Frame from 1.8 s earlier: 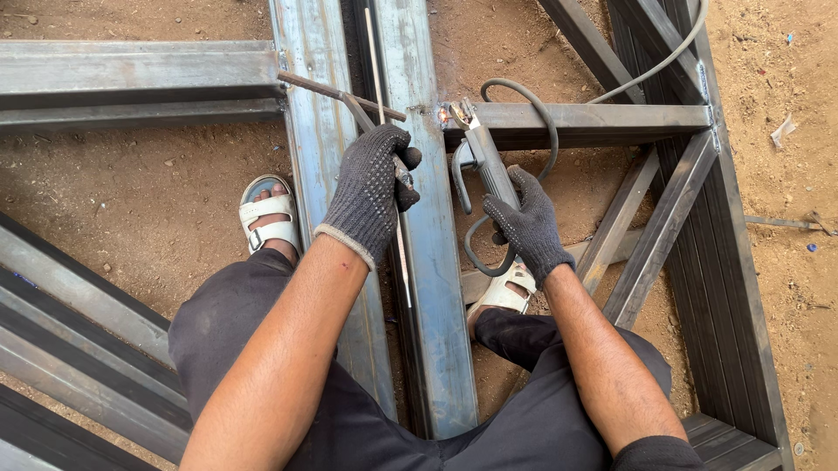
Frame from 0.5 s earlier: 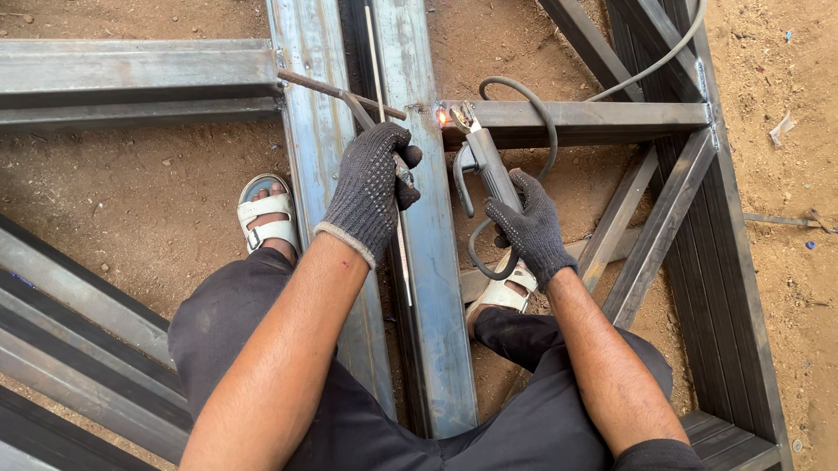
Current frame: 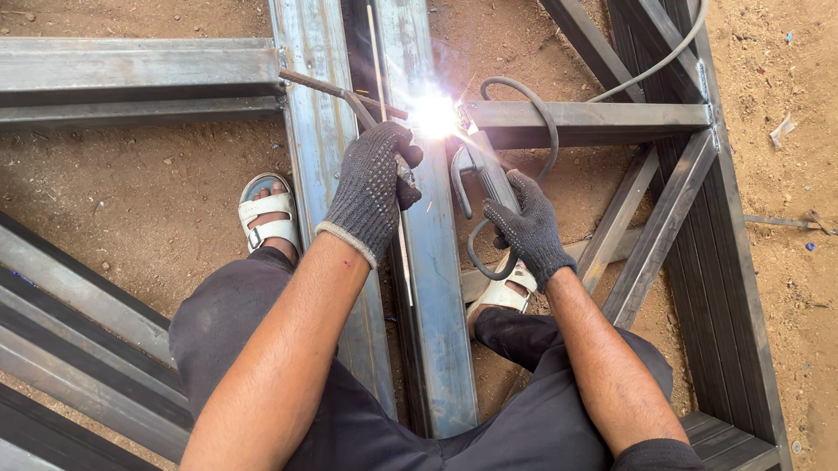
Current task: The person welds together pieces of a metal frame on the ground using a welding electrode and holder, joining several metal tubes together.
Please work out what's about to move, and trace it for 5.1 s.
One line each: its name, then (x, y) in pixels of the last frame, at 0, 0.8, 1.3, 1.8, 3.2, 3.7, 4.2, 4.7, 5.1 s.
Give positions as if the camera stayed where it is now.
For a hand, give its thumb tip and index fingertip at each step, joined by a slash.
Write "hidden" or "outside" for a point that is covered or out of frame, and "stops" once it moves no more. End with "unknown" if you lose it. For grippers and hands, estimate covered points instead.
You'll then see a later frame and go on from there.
grey electrode holder with cable: (488, 165) (497, 153) (480, 143) (476, 147) (459, 224) (456, 220) (463, 216) (522, 123) (521, 99)
T-shaped metal chipping hammer: (368, 122) (368, 122) (372, 122) (369, 121) (378, 140) (373, 138) stops
long thin welding electrode: (392, 162) (391, 162) (395, 164) (393, 161) (398, 204) (391, 178) stops
left hand: (402, 132)/(408, 135) (403, 132)/(407, 138) (405, 132)/(413, 139) (405, 129)/(409, 137) (409, 150)/(413, 155) (404, 150)/(406, 153) (406, 152)/(410, 155) (406, 152)/(409, 159) (400, 151)/(405, 160)
right hand: (486, 206)/(507, 177) (491, 196)/(518, 167) (474, 183)/(492, 160) (469, 183)/(479, 167) (438, 245)/(465, 239) (432, 253)/(481, 248) (450, 255)/(468, 261) (507, 153)/(524, 167) (500, 125)/(526, 133)

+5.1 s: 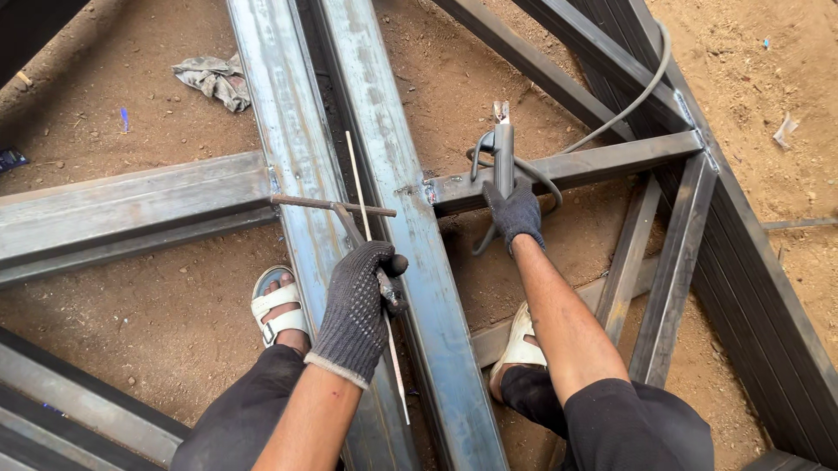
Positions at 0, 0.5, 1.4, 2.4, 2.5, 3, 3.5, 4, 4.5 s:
grey electrode holder with cable: (503, 154) (502, 172) (492, 175) stops
T-shaped metal chipping hammer: (356, 235) (369, 249) (487, 240) (486, 201) (454, 215) (464, 208) (452, 220) (450, 221) (451, 195)
long thin welding electrode: (378, 276) (394, 295) (522, 256) (350, 219) (348, 217) (314, 223) (312, 218) (295, 223) (305, 221)
left hand: (382, 247)/(389, 253) (401, 254)/(406, 261) (493, 315)/(471, 308) (370, 220)/(383, 229) (372, 219)/(387, 229) (337, 221)/(355, 236) (333, 214)/(351, 234) (318, 217)/(338, 230) (332, 222)/(348, 237)
right hand: (486, 185)/(514, 185) (475, 215)/(505, 204) (471, 269)/(456, 268) (474, 227)/(462, 229) (460, 224)/(448, 239) (453, 238)/(446, 248) (451, 235)/(446, 257) (455, 230)/(449, 257) (457, 210)/(451, 238)

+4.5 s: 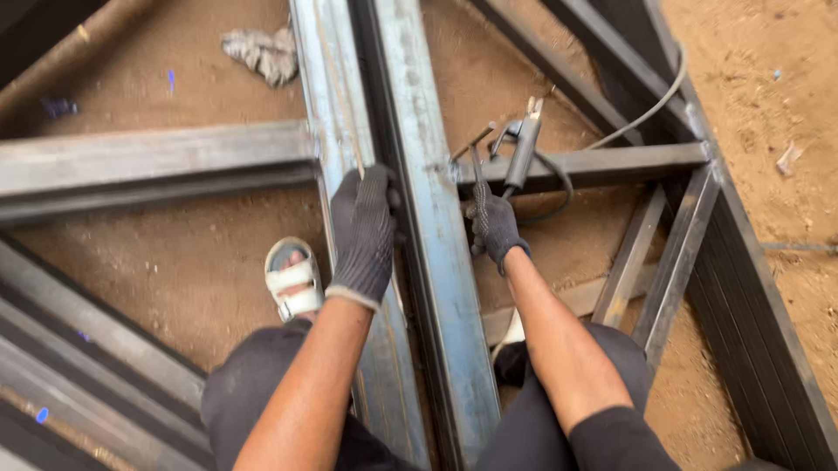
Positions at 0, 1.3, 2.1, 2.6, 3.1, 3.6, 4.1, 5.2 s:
grey electrode holder with cable: (524, 150) (524, 150) (524, 150) (524, 150) (524, 150) (524, 150) (524, 150) (524, 191)
T-shaped metal chipping hammer: (478, 177) (473, 202) (484, 189) (486, 194) (483, 194) (486, 182) (376, 203) (392, 201)
long thin welding electrode: (360, 167) (373, 174) (375, 168) (377, 188) (371, 193) (376, 189) (381, 229) (403, 230)
left hand: (384, 170)/(396, 187) (395, 168)/(404, 191) (393, 169)/(402, 191) (393, 182)/(404, 198) (389, 183)/(399, 200) (396, 182)/(401, 203) (395, 191)/(400, 209) (406, 188)/(405, 196)
right hand: (483, 191)/(474, 218) (477, 215)/(470, 241) (482, 223)/(474, 237) (481, 214)/(471, 233) (485, 199)/(474, 225) (486, 195)/(472, 219) (499, 125)/(507, 144) (522, 228)/(521, 229)

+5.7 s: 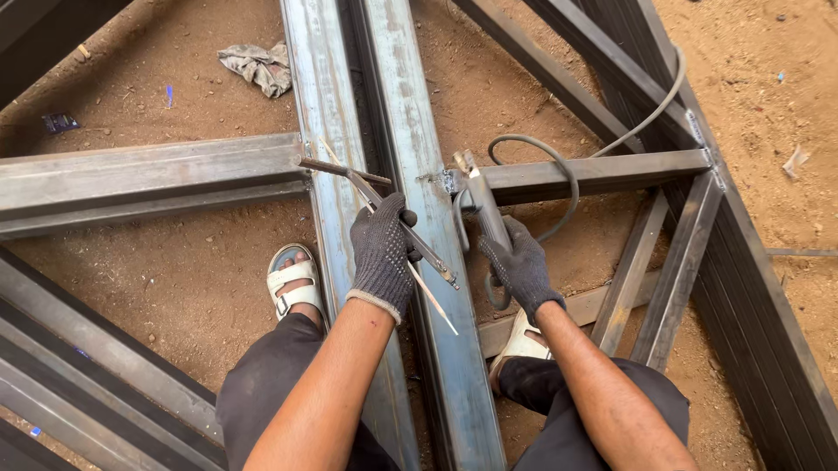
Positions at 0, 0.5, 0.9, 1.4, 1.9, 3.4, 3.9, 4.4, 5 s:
grey electrode holder with cable: (487, 209) (479, 211) (478, 202) (477, 208) (481, 214) (474, 207) stops
T-shaped metal chipping hammer: (390, 216) (393, 208) (389, 205) (387, 201) (388, 199) (386, 194) stops
long thin welding electrode: (390, 239) (399, 234) (394, 231) (393, 229) (393, 227) (393, 224) stops

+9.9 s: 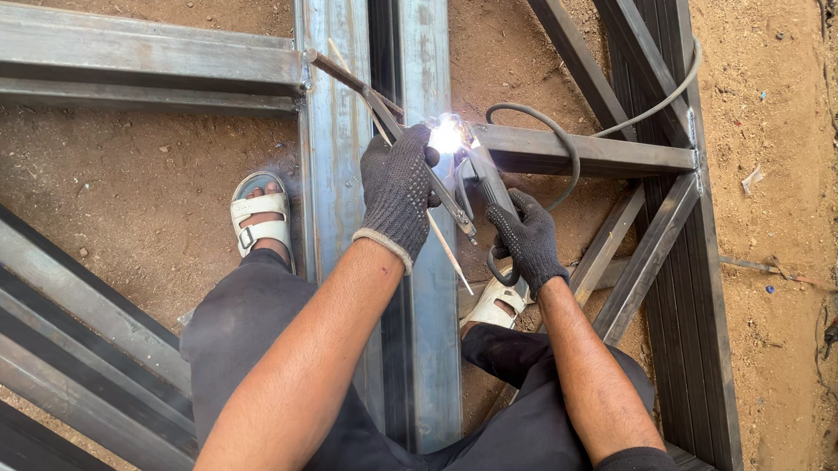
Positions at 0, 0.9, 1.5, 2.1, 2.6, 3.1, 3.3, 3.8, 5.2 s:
grey electrode holder with cable: (487, 177) (485, 178) (484, 181) (482, 182) (604, 179) (633, 212) (644, 219) (652, 216) (665, 235)
T-shaped metal chipping hammer: (402, 137) (401, 137) (400, 137) (402, 136) (419, 179) (460, 261) (459, 263) (455, 264) (470, 295)
long thin welding electrode: (401, 167) (400, 167) (399, 167) (399, 164) (410, 214) (462, 239) (465, 241) (459, 234) hidden
left hand: (425, 128)/(422, 141) (423, 126)/(420, 140) (422, 127)/(419, 141) (424, 126)/(420, 138) (437, 194)/(426, 202) (452, 272)/(439, 268) (446, 275)/(437, 269) (458, 277)/(431, 265) (494, 184)/(496, 187)
right hand: (491, 211)/(502, 195) (490, 213)/(500, 195) (488, 214)/(499, 195) (484, 215)/(498, 195) (608, 206)/(595, 201) (633, 251)/(623, 236) (642, 256)/(629, 239) (650, 254)/(638, 238) (656, 258)/(639, 232)

